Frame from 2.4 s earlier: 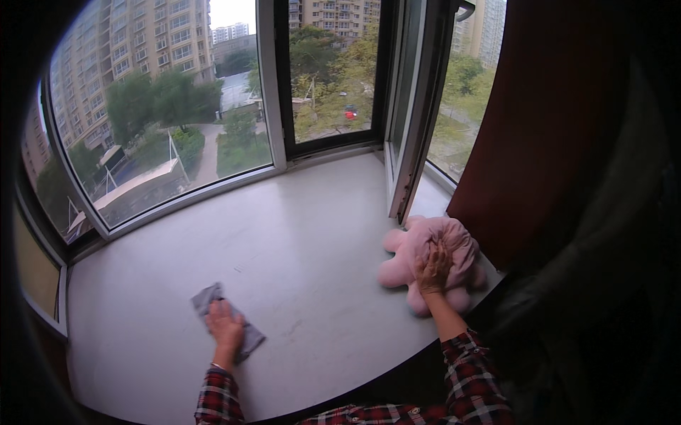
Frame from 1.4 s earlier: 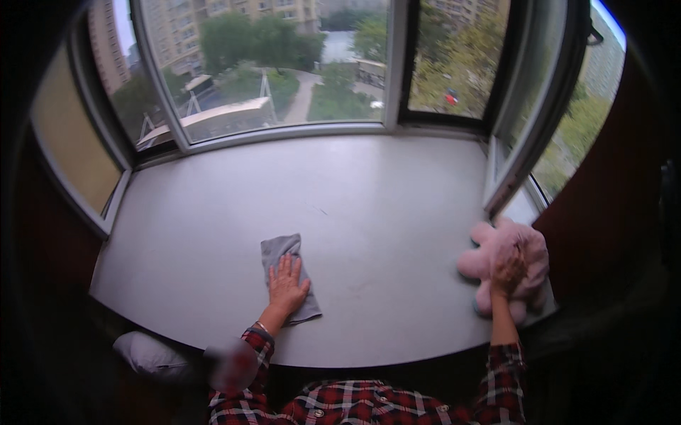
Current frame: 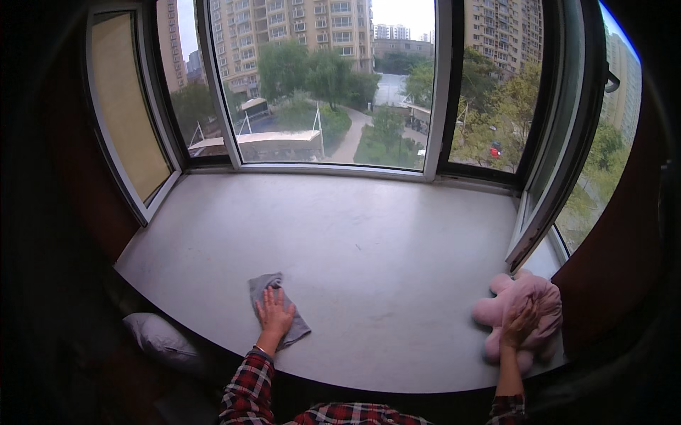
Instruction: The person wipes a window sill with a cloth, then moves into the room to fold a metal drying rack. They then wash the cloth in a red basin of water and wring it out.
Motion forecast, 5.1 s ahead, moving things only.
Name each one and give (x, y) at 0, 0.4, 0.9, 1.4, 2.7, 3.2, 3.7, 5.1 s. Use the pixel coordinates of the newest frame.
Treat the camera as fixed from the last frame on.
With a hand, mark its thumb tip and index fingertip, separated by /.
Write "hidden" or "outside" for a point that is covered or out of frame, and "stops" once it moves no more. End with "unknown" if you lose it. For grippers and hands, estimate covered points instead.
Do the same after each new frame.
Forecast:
gray cleaning cloth: (277, 309) (324, 325) (335, 341) (215, 302) (351, 333) (325, 316) (258, 289) (280, 319)
left hand: (295, 307)/(282, 290) (347, 330)/(335, 309) (352, 352)/(347, 328) (230, 301)/(219, 286) (351, 331)/(358, 315) (254, 320)/(240, 304) (251, 320)/(233, 301) (252, 320)/(235, 302)
right hand: (517, 308)/(532, 299) (516, 307)/(530, 298) (515, 311)/(531, 298) (398, 365)/(412, 350) (361, 345)/(375, 324) (304, 315)/(319, 292) (250, 291)/(249, 273) (270, 321)/(271, 299)

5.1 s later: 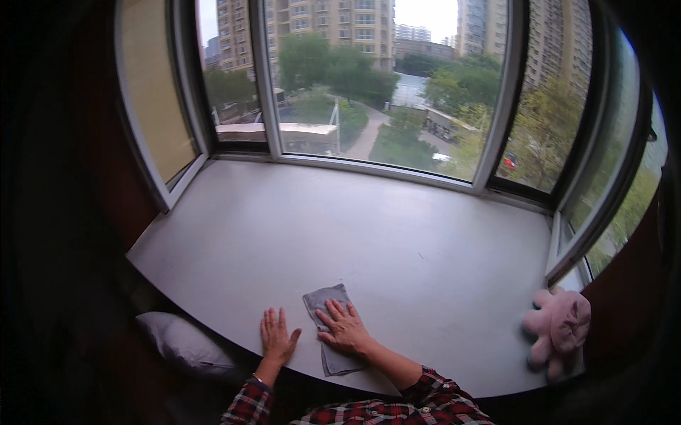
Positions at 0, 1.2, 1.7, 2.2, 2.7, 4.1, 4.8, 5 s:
gray cleaning cloth: (335, 329) (386, 324) (477, 361) (491, 358) (385, 323) (369, 324) (323, 321) (274, 300)
left hand: (302, 330)/(280, 309) (300, 330)/(280, 310) (291, 329)/(275, 311) (300, 333)/(280, 314) (306, 332)/(286, 311) (308, 331)/(287, 310) (351, 335)/(336, 310) (301, 306)/(286, 288)
right hand: (324, 332)/(325, 307) (371, 324)/(384, 300) (467, 357)/(483, 339) (480, 347)/(503, 336) (366, 322)/(382, 298) (348, 323)/(364, 299) (406, 351)/(416, 334) (405, 356)/(415, 338)

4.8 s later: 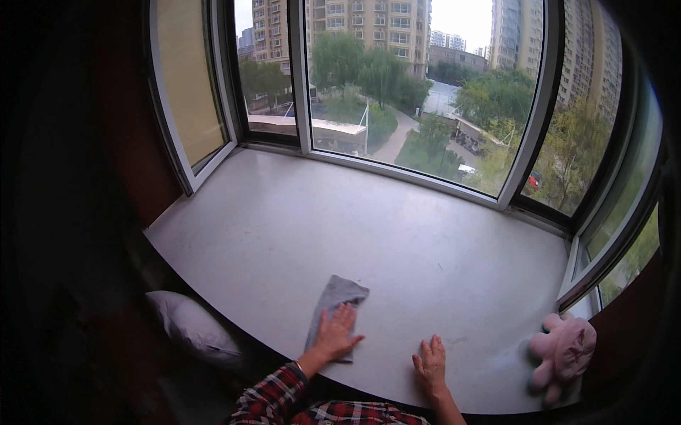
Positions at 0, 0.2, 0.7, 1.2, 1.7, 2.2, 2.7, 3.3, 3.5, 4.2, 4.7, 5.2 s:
gray cleaning cloth: (336, 318) (289, 292) (262, 259) (410, 295) (236, 271) (329, 267) (332, 305) (333, 315) (333, 318) (286, 289) (348, 321) (378, 334)
left hand: (362, 335)/(351, 309) (316, 301)/(303, 281) (290, 254)/(270, 246) (427, 319)/(422, 290) (258, 270)/(241, 261) (358, 281)/(340, 258) (349, 319)/(337, 293) unknown

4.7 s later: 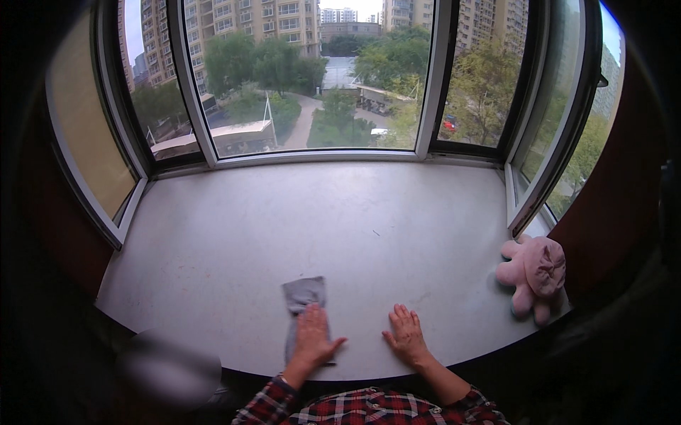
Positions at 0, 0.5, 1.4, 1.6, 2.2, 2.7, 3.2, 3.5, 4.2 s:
gray cleaning cloth: (306, 319) (340, 321) (413, 330) (429, 327) (434, 321) (437, 317) (486, 320) (509, 308) (539, 296)
pink octopus plush toy: (534, 275) (534, 275) (534, 275) (534, 275) (511, 279) (439, 230) stops
left hand: (344, 337)/(319, 309) (364, 358)/(360, 326) (432, 367)/(429, 330) (446, 360)/(441, 323) unknown
right hand: (385, 333)/(393, 314) (386, 327)/(394, 308) (467, 305)/(479, 291) (520, 293)/(544, 283) (518, 300)/(528, 294) (460, 287)/(477, 268) (489, 394)/(498, 392) outside outside

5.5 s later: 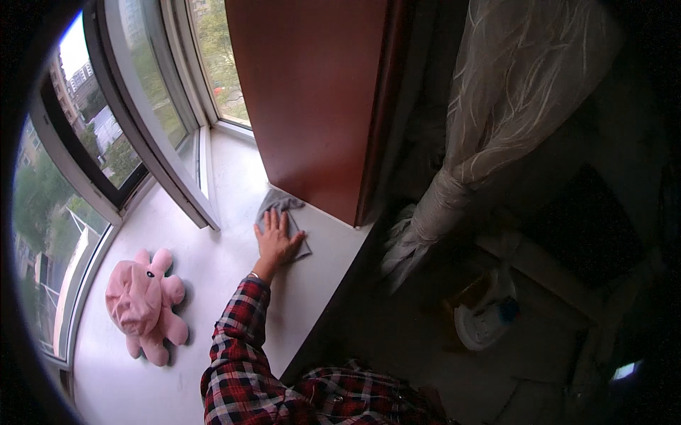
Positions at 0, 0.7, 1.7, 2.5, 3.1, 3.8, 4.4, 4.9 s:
gray cleaning cloth: (281, 222) (301, 215) (287, 277) (272, 222) (263, 187) (265, 195) (265, 195) (273, 255)
left hand: (302, 232)/(283, 212) (321, 221)/(302, 203) (304, 287)/(283, 267) unknown
right hand: (420, 388)/(419, 390) (421, 368)/(420, 370) (405, 294)/(401, 289) (320, 269)/(321, 243) (317, 275)/(320, 248) (320, 274)/(321, 249) (324, 272)/(323, 247) (328, 267)/(324, 245)

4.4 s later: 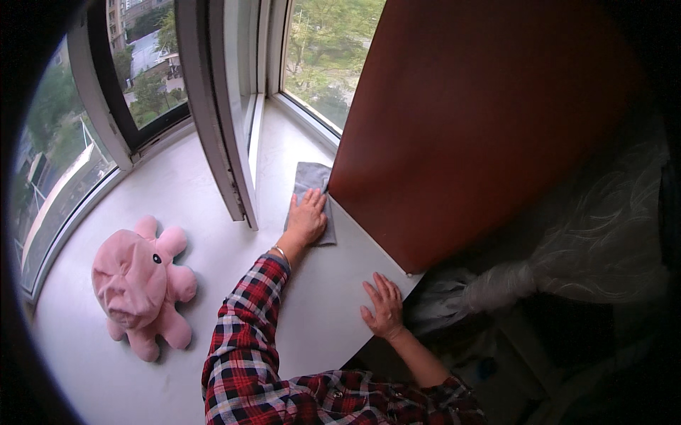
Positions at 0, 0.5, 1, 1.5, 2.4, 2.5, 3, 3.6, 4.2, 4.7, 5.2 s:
gray cleaning cloth: (312, 202) (310, 275) (317, 223) (317, 200) (316, 165) (320, 167) (300, 190) (231, 306) (208, 395) (212, 397) (180, 402)
left hand: (322, 215)/(322, 197) (324, 297)/(318, 270) (328, 231)/(320, 208) (328, 203)/(323, 186) (332, 171)/(328, 156) (334, 174)/(336, 162) (320, 198)/(316, 182) (257, 313)/(242, 291) (231, 391)/(207, 380) (197, 411)/(183, 396) outside
right hand: (362, 307)/(368, 282) (365, 302)/(369, 280) (364, 299)/(370, 275) (364, 301)/(371, 278) (359, 302)/(367, 281) (361, 302)/(368, 281) (363, 299)/(369, 276) (367, 286)/(371, 266) (364, 272)/(369, 253) (214, 402)/(191, 382) (183, 413)/(163, 391)

